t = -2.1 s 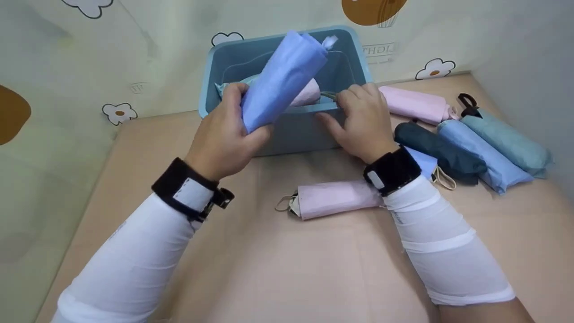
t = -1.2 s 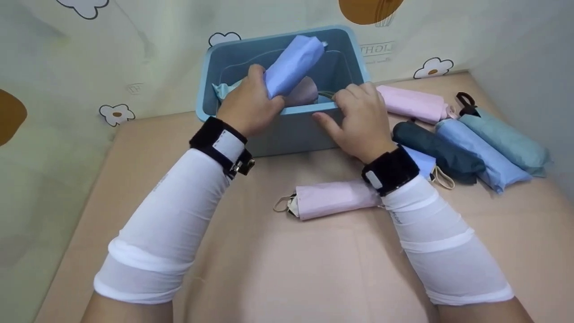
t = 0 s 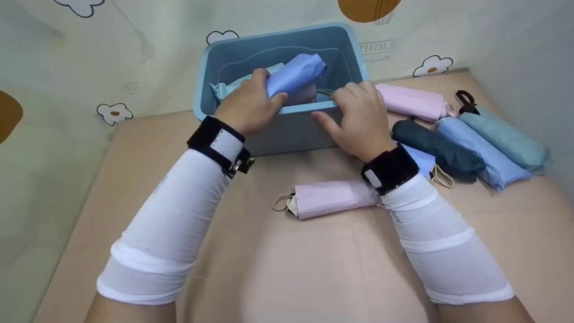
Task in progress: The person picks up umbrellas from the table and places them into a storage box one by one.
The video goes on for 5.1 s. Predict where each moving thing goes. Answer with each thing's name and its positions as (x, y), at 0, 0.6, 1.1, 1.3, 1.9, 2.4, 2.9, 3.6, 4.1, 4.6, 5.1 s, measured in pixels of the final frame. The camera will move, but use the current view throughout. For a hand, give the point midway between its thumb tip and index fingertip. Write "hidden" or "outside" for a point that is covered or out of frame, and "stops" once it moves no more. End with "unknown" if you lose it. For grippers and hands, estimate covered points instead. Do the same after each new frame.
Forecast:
periwinkle blue folded umbrella: (291, 78) (294, 85) (296, 96) stops
pale pink folded umbrella: (338, 197) (338, 197) (338, 197) (338, 197) (338, 197) (338, 197) (338, 197) (334, 197) (338, 81) (305, 48) (305, 63)
left hand: (273, 85) (275, 84) (278, 98) (271, 111) (260, 110) stops
right hand: (322, 114) (322, 114) (322, 113) (321, 113) (323, 114) (323, 111) (340, 112) (333, 197) (343, 98) (320, 56) (318, 67)

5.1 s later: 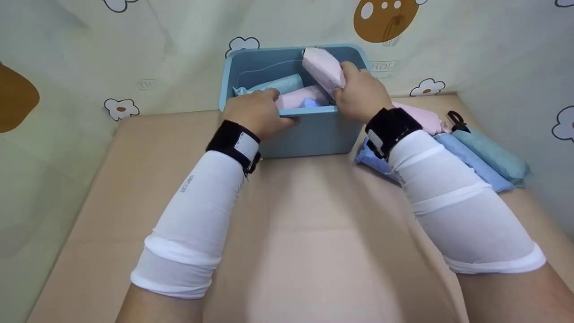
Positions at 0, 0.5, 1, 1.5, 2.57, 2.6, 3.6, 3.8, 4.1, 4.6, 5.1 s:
pale pink folded umbrella: (329, 74) (325, 88) (332, 96) (339, 98) stops
periwinkle blue folded umbrella: (378, 163) (378, 163) (378, 163) (378, 163) (378, 163) (389, 161) (382, 158) (376, 150) (367, 145) (368, 106) (363, 76)
right hand: (335, 79) (331, 88) (332, 89) (335, 84) (380, 159) (380, 160) (374, 158) (368, 148) (361, 143) (360, 102) (356, 77)

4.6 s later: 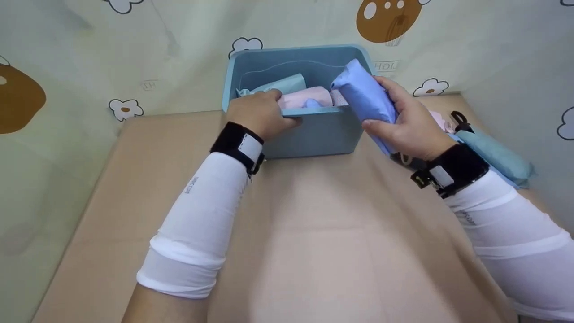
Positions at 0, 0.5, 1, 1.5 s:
periwinkle blue folded umbrella: (370, 103) (362, 72) (341, 66) (345, 67)
right hand: (363, 102) (358, 76) (339, 65) (343, 62)

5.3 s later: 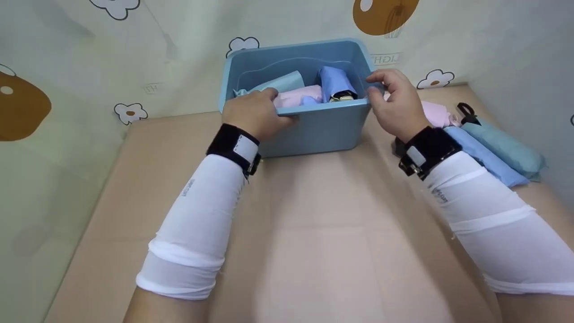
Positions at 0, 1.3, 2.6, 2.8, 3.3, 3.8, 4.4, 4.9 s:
dark green folded umbrella: hidden (436, 157) (428, 163) (427, 162) (427, 162) (417, 158) (399, 141) (403, 128)
right hand: (365, 88) (441, 114) (416, 153) (419, 161) (428, 163) (414, 162) (396, 145) (400, 133)

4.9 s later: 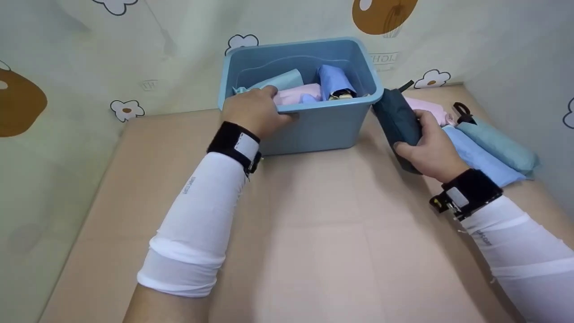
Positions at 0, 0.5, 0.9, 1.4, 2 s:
dark green folded umbrella: (401, 127) (405, 124) (410, 117) (410, 117) (395, 126)
right hand: (399, 132) (403, 128) (406, 122) (406, 121) (392, 131)

